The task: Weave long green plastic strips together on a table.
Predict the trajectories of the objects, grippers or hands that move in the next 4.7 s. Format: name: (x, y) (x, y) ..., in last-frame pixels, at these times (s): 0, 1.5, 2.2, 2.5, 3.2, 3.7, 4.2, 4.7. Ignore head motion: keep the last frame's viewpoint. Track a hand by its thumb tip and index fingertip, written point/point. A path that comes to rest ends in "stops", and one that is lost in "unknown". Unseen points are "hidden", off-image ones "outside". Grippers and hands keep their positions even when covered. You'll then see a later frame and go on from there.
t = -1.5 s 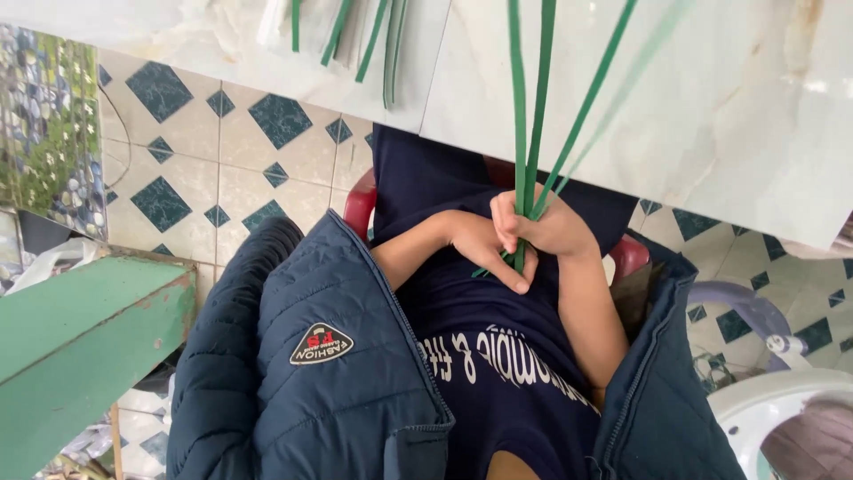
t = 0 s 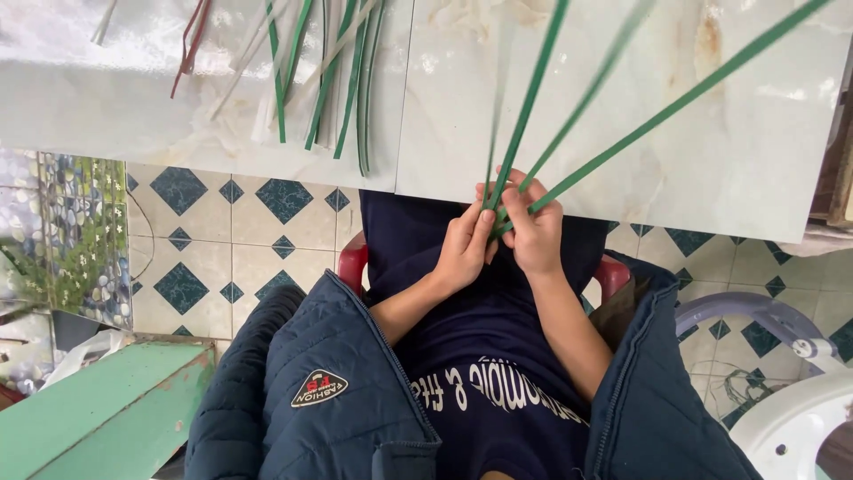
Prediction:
bunch of green plastic strips: (560, 113) (538, 103) (565, 100) (574, 92) (529, 33) (524, 34) (466, 40) (469, 49)
left hand: (492, 211)/(509, 229) (482, 209)/(493, 224) (498, 220)/(504, 236) (496, 212)/(502, 232) (496, 121)/(491, 114) (497, 131)/(494, 117) (469, 114)/(479, 101) (473, 117)/(480, 106)
right hand: (508, 196)/(501, 181) (512, 188)/(502, 176) (510, 196)/(481, 193) (504, 189)/(484, 179) (522, 102)/(530, 69) (523, 112)/(528, 80) (490, 124)/(510, 84) (486, 123)/(502, 85)

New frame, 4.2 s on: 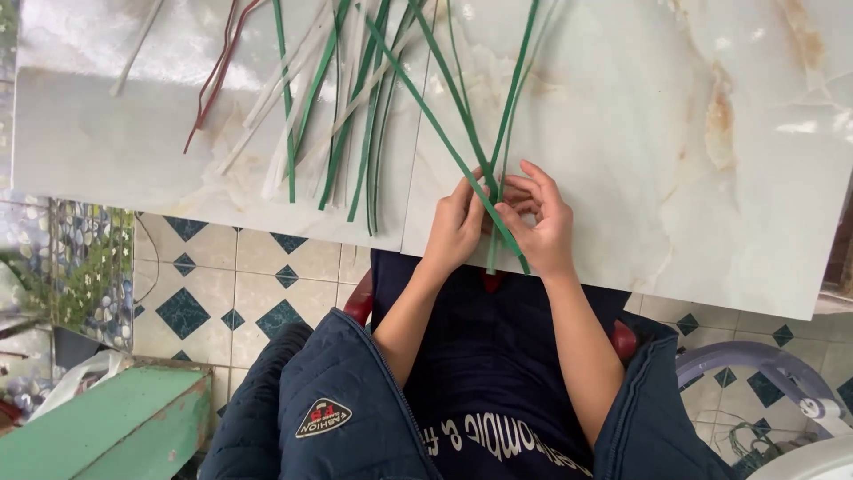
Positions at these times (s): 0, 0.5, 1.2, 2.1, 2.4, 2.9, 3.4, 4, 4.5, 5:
bunch of green plastic strips: (480, 120) (482, 126) (494, 116) (513, 113) (517, 115) (514, 125) (516, 142) (572, 154) (485, 137) (508, 135)
left hand: (480, 190)/(491, 175) (484, 189)/(490, 176) (498, 200)/(498, 185) (493, 201)/(483, 167) (489, 197)/(477, 160) (505, 205)/(484, 154) (508, 206)/(503, 172) (530, 254)/(536, 194) (493, 188)/(489, 161) (491, 185)/(495, 168)
right hand: (501, 201)/(522, 163) (496, 197)/(514, 163) (511, 207)/(524, 170) (520, 203)/(537, 169) (532, 202)/(563, 162) (513, 200)/(546, 159) (518, 196)/(522, 165) (571, 186)/(591, 166) (496, 205)/(503, 183) (526, 196)/(522, 187)

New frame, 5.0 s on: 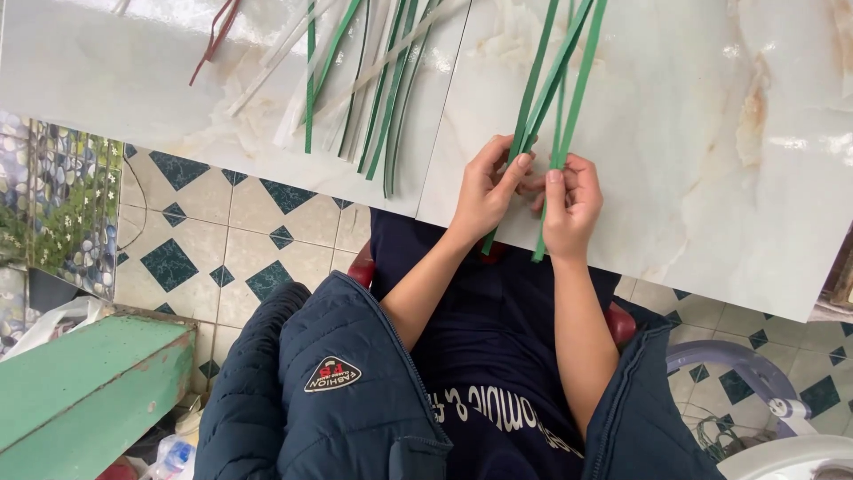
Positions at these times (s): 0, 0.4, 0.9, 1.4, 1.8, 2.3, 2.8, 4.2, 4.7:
bunch of green plastic strips: (549, 104) (537, 111) (528, 108) (553, 117) (540, 109) (674, 12) outside outside outside
left hand: (525, 155)/(531, 138) (529, 155)/(527, 136) (535, 161)/(532, 136) (550, 183)/(549, 159) (540, 171)/(542, 148) (650, 69)/(676, 50) outside outside (648, 2)/outside
right hand: (557, 171)/(553, 162) (570, 169)/(583, 155) (539, 174)/(541, 162) (572, 162)/(612, 126) (558, 174)/(587, 134) (664, 83)/(676, 39) outside outside outside

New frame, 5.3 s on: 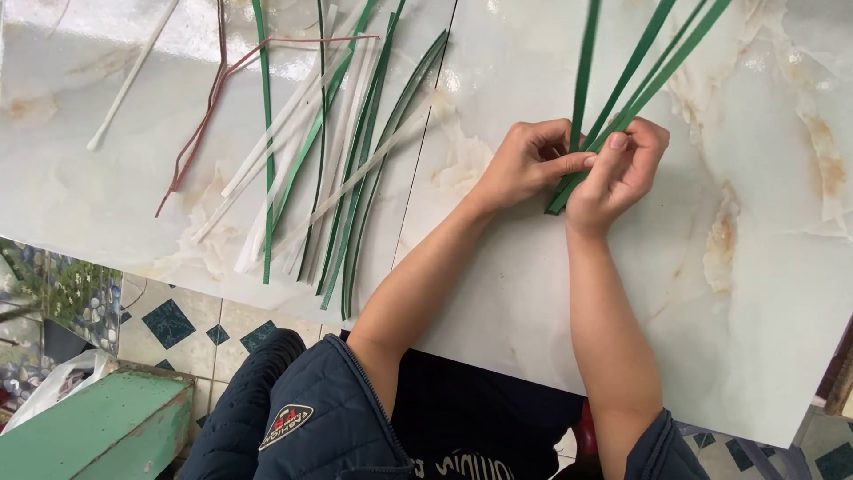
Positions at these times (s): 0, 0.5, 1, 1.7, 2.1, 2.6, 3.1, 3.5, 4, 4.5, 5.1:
bunch of green plastic strips: (620, 93) (625, 93) (634, 94) (631, 93) (610, 86) (629, 104) (611, 96) (606, 98) (602, 98) (605, 101) (612, 94)
left hand: (591, 165)/(576, 162) (596, 169)/(576, 160) (598, 173)/(577, 156) (593, 159)/(583, 160) (585, 149)/(577, 151) (599, 164)/(586, 158) (570, 137)/(573, 162) (580, 139)/(580, 143) (582, 145)/(574, 153) (588, 149)/(578, 150) (586, 143)/(588, 135)
right hand: (620, 136)/(620, 121) (621, 135)/(621, 132) (619, 134)/(611, 135) (627, 138)/(624, 124) (613, 141)/(610, 114) (604, 146)/(579, 115) (598, 132)/(582, 128) (608, 133)/(587, 120) (614, 138)/(605, 126) (618, 141)/(613, 122) (613, 135)/(629, 115)

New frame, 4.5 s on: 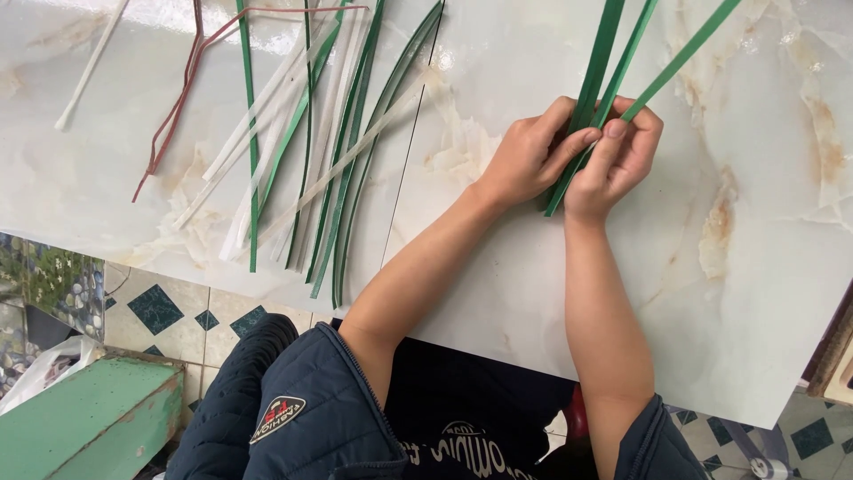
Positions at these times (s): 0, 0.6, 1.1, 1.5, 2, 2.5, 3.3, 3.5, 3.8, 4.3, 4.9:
bunch of green plastic strips: (610, 83) (618, 75) (626, 67) (612, 79) (603, 79) (595, 82) (587, 82) (590, 83) (587, 84) (586, 83) (577, 81)
left hand: (591, 134)/(580, 134) (588, 127)/(591, 119) (594, 125)/(591, 124) (589, 121)/(586, 126) (586, 120)/(585, 123) (582, 117)/(550, 129) (578, 108)/(579, 109) (581, 114)/(583, 104) (586, 122)/(578, 113) (589, 125)/(579, 102) (575, 107)/(580, 92)
right hand: (622, 125)/(618, 105) (618, 118)/(634, 98) (607, 118)/(642, 100) (617, 119)/(644, 102) (611, 115)/(637, 98) (606, 116)/(632, 100) (599, 114)/(627, 92) (601, 113)/(627, 93) (606, 116)/(632, 94) stops

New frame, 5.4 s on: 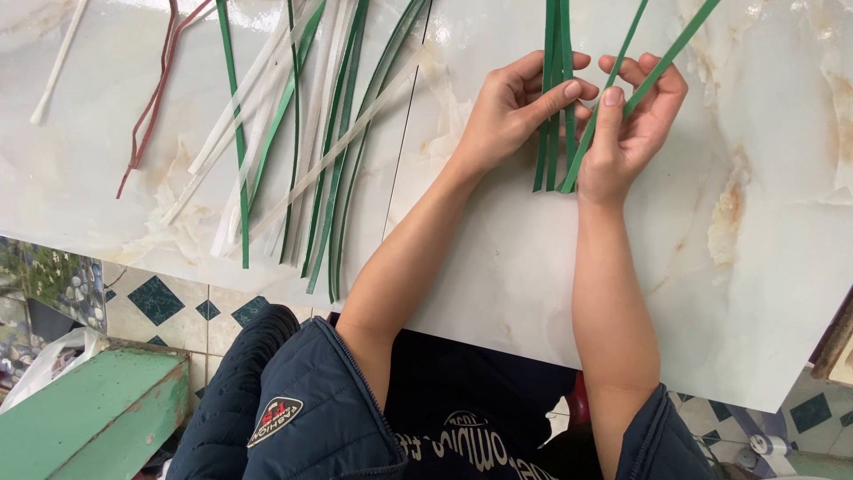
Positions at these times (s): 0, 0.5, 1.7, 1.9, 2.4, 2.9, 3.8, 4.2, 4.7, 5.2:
bunch of green plastic strips: (580, 64) (579, 65) (584, 53) (586, 54) (592, 60) (603, 70) (603, 59) (584, 53) (532, 35) (510, 34)
left hand: (578, 86)/(587, 63) (576, 85)/(585, 63) (585, 96)/(582, 62) (590, 104)/(585, 60) (592, 108)/(586, 70) (593, 119)/(589, 82) (593, 122)/(590, 84) (584, 109)/(580, 74) (549, 77)/(545, 45) (531, 57)/(521, 28)
right hand: (616, 88)/(641, 66) (612, 90)/(638, 65) (603, 93)/(632, 68) (606, 93)/(633, 67) (641, 99)/(643, 64) (642, 91)/(656, 49) (624, 87)/(649, 77) (619, 92)/(622, 85) (547, 116)/(541, 103) (551, 111)/(551, 101)

